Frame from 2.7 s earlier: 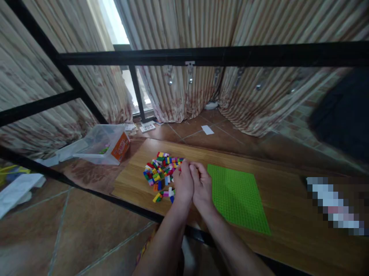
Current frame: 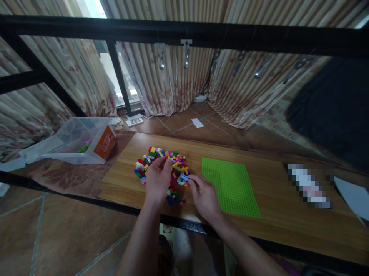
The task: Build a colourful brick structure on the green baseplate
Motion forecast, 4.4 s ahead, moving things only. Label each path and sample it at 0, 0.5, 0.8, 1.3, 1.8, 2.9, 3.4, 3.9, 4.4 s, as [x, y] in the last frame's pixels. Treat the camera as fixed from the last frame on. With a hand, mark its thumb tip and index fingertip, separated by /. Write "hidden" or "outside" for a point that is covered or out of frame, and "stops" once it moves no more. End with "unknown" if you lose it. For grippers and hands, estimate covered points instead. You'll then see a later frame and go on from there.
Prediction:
pile of colourful bricks: [165, 170] [157, 170] [156, 172] [157, 173] [160, 171] [157, 165] [155, 165] [150, 169] [157, 165]
left hand: [171, 160]/[172, 159] [172, 158]/[179, 171] [163, 156]/[168, 170] [159, 155]/[165, 165] [160, 155]/[165, 162] [172, 167]/[175, 176] [171, 159]/[172, 163] [167, 159]/[174, 166] [162, 158]/[164, 167]
right hand: [190, 181]/[184, 179] [181, 164]/[178, 168] [174, 159]/[170, 166] [167, 158]/[168, 162] [177, 165]/[173, 166] [177, 188]/[177, 171] [172, 169]/[171, 169] [170, 158]/[169, 165] [169, 156]/[171, 160]

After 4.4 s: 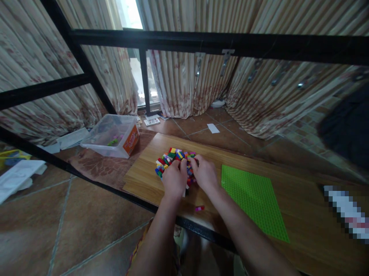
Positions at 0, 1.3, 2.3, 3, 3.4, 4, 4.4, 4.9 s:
pile of colourful bricks: [179, 166] [176, 172] [182, 167] [178, 171] [180, 171] [184, 173] [183, 169] [183, 169]
left hand: [185, 160]/[185, 169] [161, 175]/[158, 169] [178, 160]/[184, 170] [176, 156]/[182, 163] [175, 157]/[180, 165] [164, 160]/[164, 163] [170, 196]/[165, 208] [167, 194]/[172, 196]
right hand: [191, 159]/[191, 162] [190, 167]/[185, 167] [180, 162]/[177, 168] [180, 156]/[181, 162] [185, 158]/[184, 165] [196, 202]/[196, 212] [190, 197]/[187, 202] [188, 197]/[183, 199]

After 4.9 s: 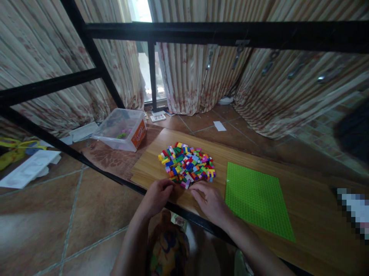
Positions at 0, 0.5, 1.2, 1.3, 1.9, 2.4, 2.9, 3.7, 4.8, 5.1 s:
small yellow brick: hidden hidden [173, 169] [183, 176] [198, 187] [202, 181] [211, 187] [236, 187] [216, 172] [228, 176]
left hand: [173, 187]/[178, 189] [159, 166]/[161, 158] [175, 172]/[170, 166] [186, 180]/[179, 173] [199, 187]/[197, 183] [182, 168]/[181, 170] [179, 160]/[180, 157] [187, 167]/[185, 164] [203, 188]/[198, 187] [200, 187]/[195, 188]
right hand: [193, 191]/[188, 193] [198, 196]/[193, 199] [197, 189]/[193, 182] [191, 185]/[191, 174] [197, 188]/[192, 185] [204, 180]/[200, 180] [213, 185]/[210, 183] [240, 185]/[232, 179] [203, 170]/[202, 171] [189, 166]/[189, 165]

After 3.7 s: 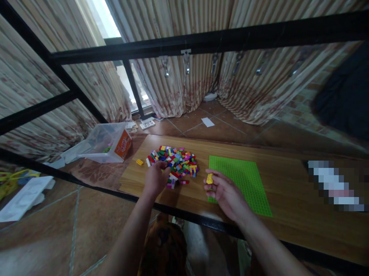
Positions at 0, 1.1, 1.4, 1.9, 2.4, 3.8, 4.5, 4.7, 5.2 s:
small yellow brick: [210, 179] [193, 168] [204, 169] [223, 171] [251, 173] [242, 178] [244, 175] [250, 172] [255, 170]
blue brick: hidden [178, 182] [176, 183] [184, 181] [227, 168] stops
left hand: [170, 168]/[169, 166] [181, 184]/[179, 185] [179, 184]/[178, 186] [186, 180]/[185, 179] [226, 164]/[226, 172] [225, 172]/[228, 171] [224, 172]/[229, 171] [224, 172]/[229, 169] [222, 172]/[228, 168]
right hand: [212, 176]/[208, 172] [181, 168]/[181, 169] [172, 167]/[172, 166] [218, 174]/[216, 166] [244, 173]/[245, 172] [245, 181]/[241, 178] [247, 178]/[243, 175] [251, 174]/[248, 169] [256, 169]/[252, 166]

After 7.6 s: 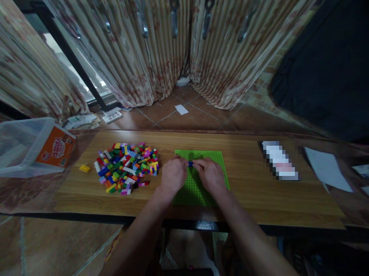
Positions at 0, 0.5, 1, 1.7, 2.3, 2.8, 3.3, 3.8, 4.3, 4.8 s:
small yellow brick: hidden hidden [215, 163] [210, 164] [209, 164] [207, 162] [208, 165] [209, 162] [206, 165] hidden
left hand: [186, 164]/[187, 169] [186, 164]/[188, 167] [190, 166]/[193, 163] [190, 166]/[192, 165] [188, 168]/[191, 167] [191, 162]/[192, 163] [193, 162]/[194, 164] [192, 165]/[193, 163] [184, 164]/[189, 160] [185, 164]/[190, 163]
right hand: [194, 164]/[191, 164] [195, 165]/[192, 163] [216, 156]/[208, 156] [209, 163]/[207, 157] [208, 162]/[207, 157] [208, 160]/[204, 157] [209, 160]/[204, 157] [208, 165]/[206, 157] [208, 169]/[199, 159] [201, 170]/[195, 161]

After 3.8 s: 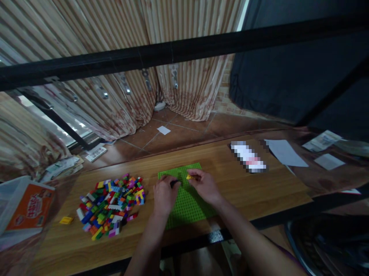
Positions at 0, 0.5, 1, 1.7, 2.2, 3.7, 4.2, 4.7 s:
left hand: [177, 183]/[177, 182] [169, 185]/[173, 180] stops
right hand: [188, 180]/[186, 173] [191, 184]/[181, 176] [185, 186]/[177, 180] [183, 191]/[176, 183] [183, 191]/[177, 183] [160, 187]/[161, 182] [160, 188]/[161, 186] [167, 178]/[164, 183]

